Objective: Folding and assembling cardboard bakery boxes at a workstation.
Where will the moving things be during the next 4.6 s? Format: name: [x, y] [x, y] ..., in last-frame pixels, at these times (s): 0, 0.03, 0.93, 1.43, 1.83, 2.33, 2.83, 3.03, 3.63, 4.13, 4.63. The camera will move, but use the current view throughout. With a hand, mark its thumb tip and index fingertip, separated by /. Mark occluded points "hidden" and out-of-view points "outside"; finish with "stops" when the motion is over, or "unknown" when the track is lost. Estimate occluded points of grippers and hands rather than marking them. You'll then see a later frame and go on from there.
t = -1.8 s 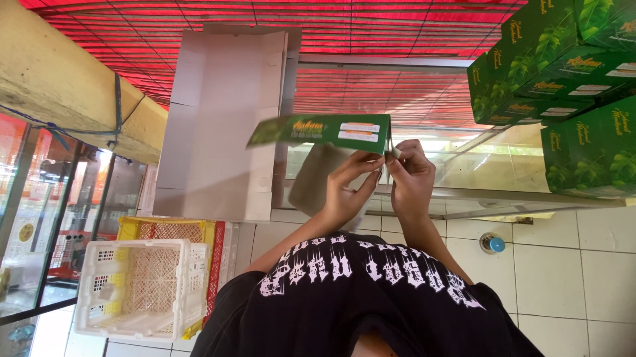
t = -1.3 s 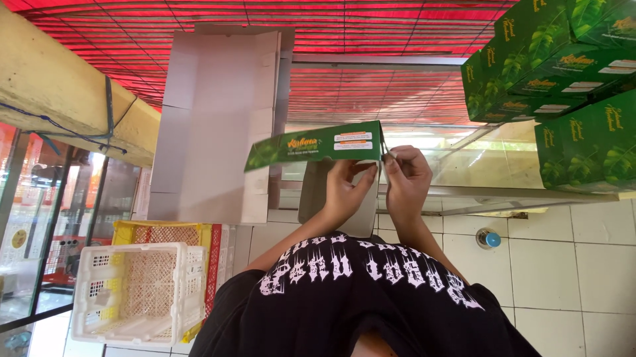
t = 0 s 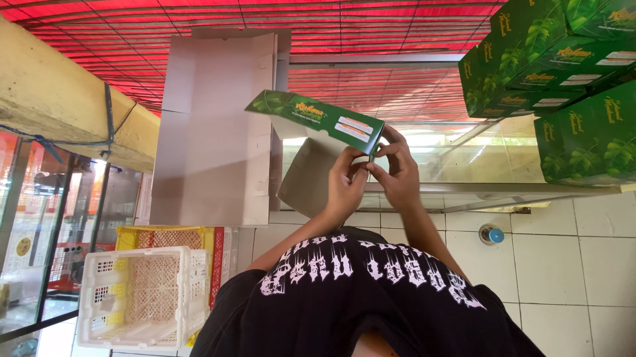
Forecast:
green bakery box: [323, 141] [323, 142] [351, 142] [358, 148] [358, 154] [362, 153] [361, 134] [358, 129] [370, 124] stops
left hand: [365, 166]/[366, 152] [364, 168]/[366, 152] [304, 133]/[283, 111] [303, 144]/[288, 124] [305, 154]/[287, 139] [310, 160]/[298, 157] [296, 150]/[297, 142] [303, 149]/[303, 140] [324, 149]/[323, 138] [326, 146]/[326, 135] [333, 149]/[325, 136]
right hand: [371, 163]/[379, 154] [371, 164]/[380, 155] [409, 170]/[419, 158] [419, 153]/[429, 143] [347, 173]/[348, 185] [332, 161]/[328, 183] [354, 156]/[354, 150] [358, 145]/[358, 135] [351, 152]/[352, 140] stops

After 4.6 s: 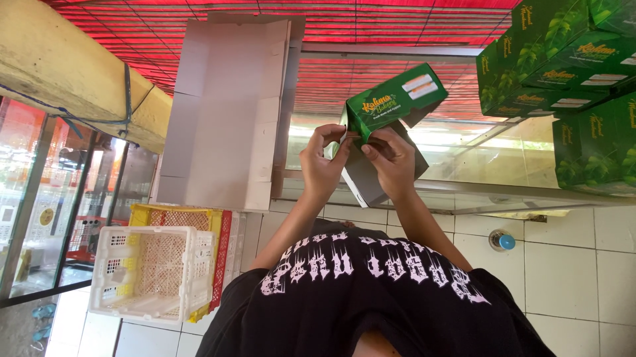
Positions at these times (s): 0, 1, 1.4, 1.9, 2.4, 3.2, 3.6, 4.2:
green bakery box: [390, 119] [385, 118] [385, 119] [386, 119] [398, 124] [400, 125] [404, 133] [402, 137]
left hand: [348, 141]/[341, 128] [347, 143]/[334, 129] [347, 144]/[333, 129] [353, 146]/[341, 133] [352, 143]/[347, 136] [363, 154]/[363, 134] [355, 148]/[351, 136] [348, 155]/[345, 126]
right hand: [365, 148]/[367, 134] [366, 148]/[367, 138] [364, 148]/[366, 141] [362, 149]/[366, 141] [372, 143]/[371, 132] [369, 139]/[379, 120] [359, 147]/[360, 134] [356, 167]/[350, 154]

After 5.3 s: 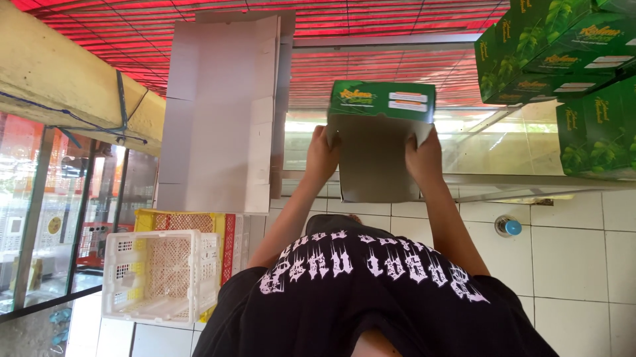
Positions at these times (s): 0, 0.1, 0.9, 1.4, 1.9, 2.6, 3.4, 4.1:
green bakery box: [381, 129] [374, 126] [360, 131] [361, 134] [364, 132] [364, 130] stops
left hand: [337, 138]/[335, 125] [332, 133]/[333, 123] [324, 120]/[325, 94] [317, 124]/[314, 104] [350, 121]/[328, 96] [363, 139]/[342, 112] [360, 129]/[331, 93] [345, 104]/[329, 89]
right hand: [412, 133]/[422, 119] [408, 132]/[412, 122] [389, 122]/[397, 97] [397, 122]/[404, 99] [387, 120]/[403, 93] [372, 136]/[386, 113] [393, 114]/[404, 127] [398, 99]/[401, 115]

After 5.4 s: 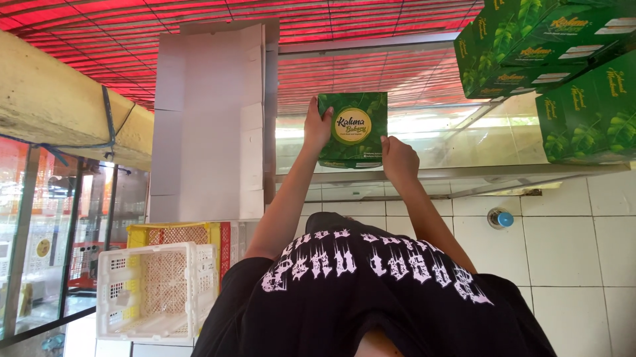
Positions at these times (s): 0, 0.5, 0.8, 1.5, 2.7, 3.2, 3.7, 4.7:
green bakery box: [353, 129] [352, 135] [348, 126] [372, 113] hidden hidden hidden hidden
left hand: [330, 108]/[314, 95] [320, 120]/[313, 108] [310, 122]/[302, 111] [358, 148]/[327, 129] [359, 166]/[354, 138] [361, 166]/[357, 139] [356, 164]/[352, 137] [265, 131]/[249, 118]
right hand: [384, 137]/[388, 154] [379, 154]/[386, 141] [388, 150]/[398, 134] [399, 141]/[397, 131] unknown

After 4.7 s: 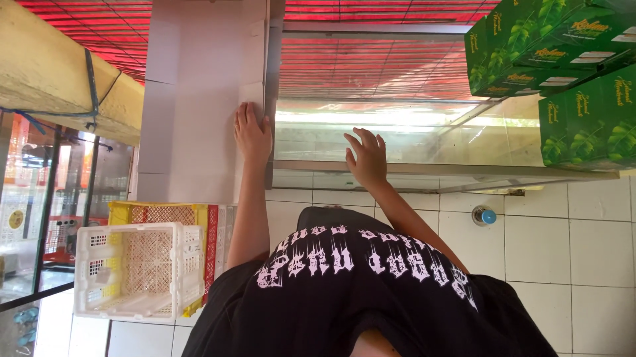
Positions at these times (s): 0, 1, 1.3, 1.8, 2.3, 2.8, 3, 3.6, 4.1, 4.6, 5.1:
flat grey cardboard box blank: [204, 97] [204, 97] [207, 101] [205, 100] [204, 100] [193, 99] [169, 103] [301, 89] [336, 97] [338, 97] [343, 89]
left hand: [266, 118]/[250, 103] [254, 103]/[249, 105] [258, 114]/[253, 108] [254, 131]/[241, 113] [230, 133]/[230, 125] [210, 130]/[209, 123] [195, 127]/[193, 115] [331, 126]/[329, 111] [377, 178]/[374, 137] [365, 217]/[382, 160] [369, 189]/[381, 161]
right hand: [348, 149]/[346, 135] [348, 150]/[347, 136] [349, 150]/[347, 136] [349, 150]/[348, 135] [349, 150]/[348, 136] [346, 150]/[345, 135] [346, 150]/[345, 135] [348, 152]/[348, 137] [378, 141]/[356, 138] [367, 151]/[354, 152] [382, 149]/[373, 147]

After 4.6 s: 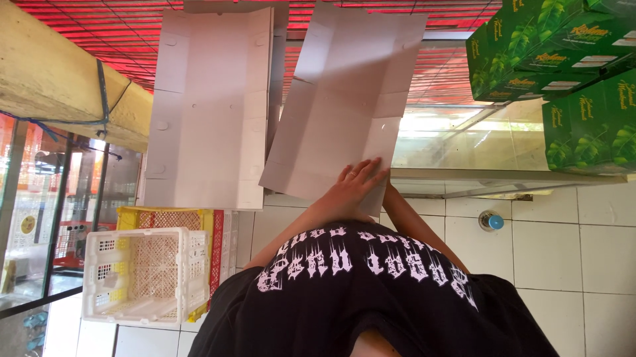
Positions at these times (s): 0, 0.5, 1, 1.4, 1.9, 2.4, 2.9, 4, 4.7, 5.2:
left hand: [370, 225]/[387, 169] [374, 197]/[385, 170] [370, 191]/[379, 177] [368, 192]/[374, 179] [367, 191]/[373, 179] [366, 192]/[373, 177] [366, 192]/[373, 178] [370, 184]/[370, 182] [359, 170]/[351, 174] [363, 174]/[358, 177]
right hand: [371, 159]/[358, 159] [387, 157]/[377, 155] [384, 161]/[380, 163] [381, 163]/[381, 165] [383, 158]/[387, 141] [384, 157]/[388, 140] [384, 156]/[388, 140] [381, 160]/[377, 158] [384, 163]/[382, 161] [378, 171]/[380, 170]

